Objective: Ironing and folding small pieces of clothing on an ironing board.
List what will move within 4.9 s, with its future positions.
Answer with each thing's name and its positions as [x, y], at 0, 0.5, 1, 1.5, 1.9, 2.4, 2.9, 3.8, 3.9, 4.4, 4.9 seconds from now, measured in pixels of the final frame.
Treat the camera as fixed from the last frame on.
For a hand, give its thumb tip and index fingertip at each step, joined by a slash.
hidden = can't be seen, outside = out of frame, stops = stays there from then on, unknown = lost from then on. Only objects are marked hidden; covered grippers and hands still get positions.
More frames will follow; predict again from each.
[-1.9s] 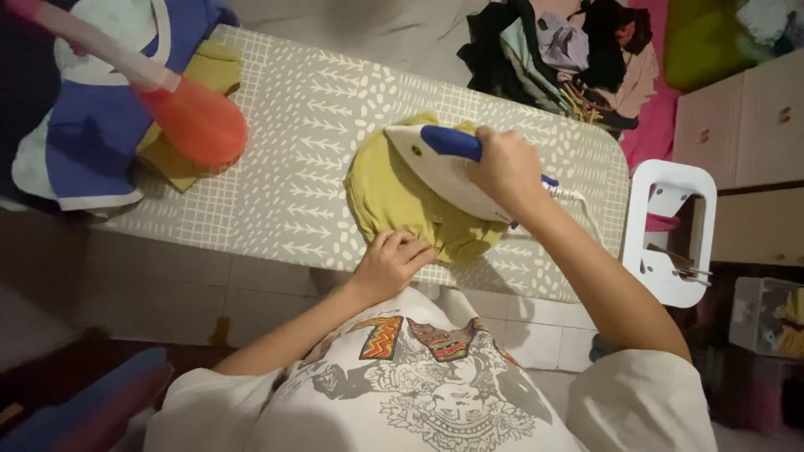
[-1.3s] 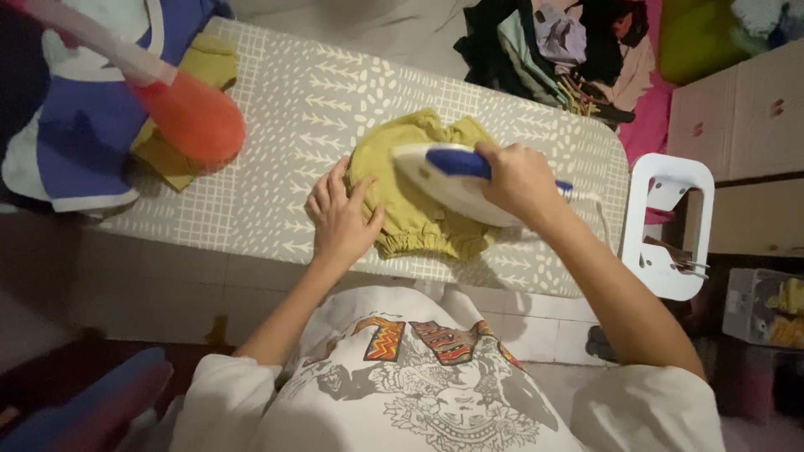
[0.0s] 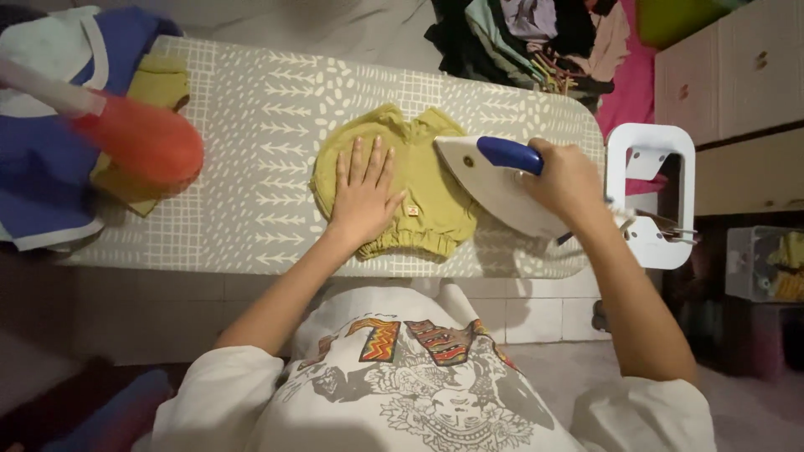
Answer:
white and blue clothes iron: [509, 183] [472, 158] [504, 154] [512, 154] [564, 147] [580, 151] stops
small yellow-green shorts: [397, 181] [397, 181] [397, 181] [397, 181] [397, 181] [397, 181] [397, 181] [421, 221] [414, 200] [403, 185] [407, 148]
left hand: [402, 193]/[388, 148] [339, 158]/[341, 122] [342, 167]/[342, 126] [342, 168]/[345, 126] [358, 166]/[355, 132] [403, 268]/[423, 232] [383, 250]/[409, 227] [409, 150]/[436, 102] [396, 129]/[409, 90] [378, 132]/[390, 130] [447, 145]/[418, 125]
right hand: [529, 177]/[528, 153] [491, 148]/[477, 132] [517, 144]/[512, 127] [533, 141]/[530, 119] [583, 136]/[607, 108] [481, 242]/[476, 207] [449, 248]/[442, 222] [500, 172]/[497, 151] [481, 145]/[480, 128] [439, 132]/[453, 133] [435, 192]/[439, 148]

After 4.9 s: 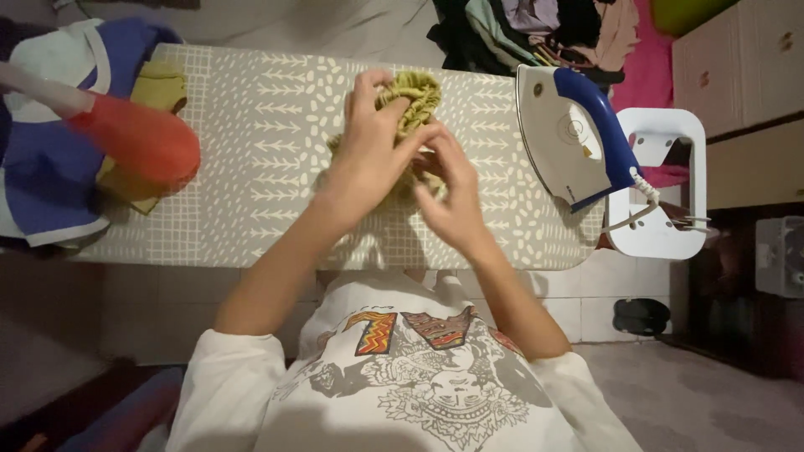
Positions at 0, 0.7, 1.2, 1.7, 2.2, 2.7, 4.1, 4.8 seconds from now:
white and blue clothes iron: [574, 134] [574, 134] [574, 134] [574, 134] [574, 134] [563, 136] [531, 212] [592, 160]
small yellow-green shorts: [396, 138] [409, 163] [404, 169] [407, 162] [410, 185] [412, 186] [407, 180] [410, 180]
left hand: [430, 130]/[403, 112] [365, 116]/[365, 111] [350, 150]/[333, 135] [362, 182]/[383, 160] [397, 213]/[413, 184] [394, 165]/[393, 131] [350, 173]/[331, 161] [363, 174]/[342, 132]
right hand: [420, 178]/[420, 133] [453, 178]/[456, 128] [462, 167]/[477, 138] [422, 212]/[411, 183] [546, 158]/[551, 123] [577, 129]/[593, 108] [550, 206]/[559, 181] [466, 153]/[486, 115]

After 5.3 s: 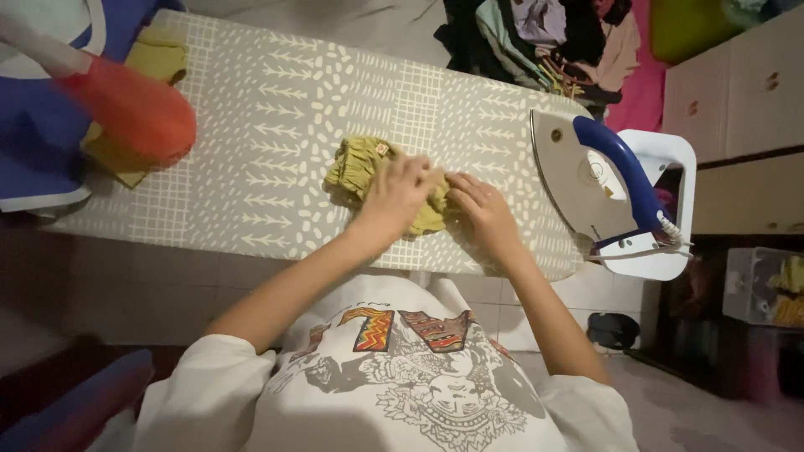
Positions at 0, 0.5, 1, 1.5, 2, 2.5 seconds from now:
small yellow-green shorts: [392, 185] [393, 184] [367, 173] [371, 165] [369, 163] [433, 205]
left hand: [418, 196]/[430, 169] [437, 243]/[435, 173] [393, 167]/[373, 122] [357, 143]/[347, 115] [376, 145]/[353, 146] [431, 190]/[438, 141]
right hand: [450, 217]/[449, 197] [442, 195]/[458, 168] [375, 216]/[408, 154] [332, 214]/[366, 151] [347, 202]/[392, 144] [467, 228]/[451, 199]

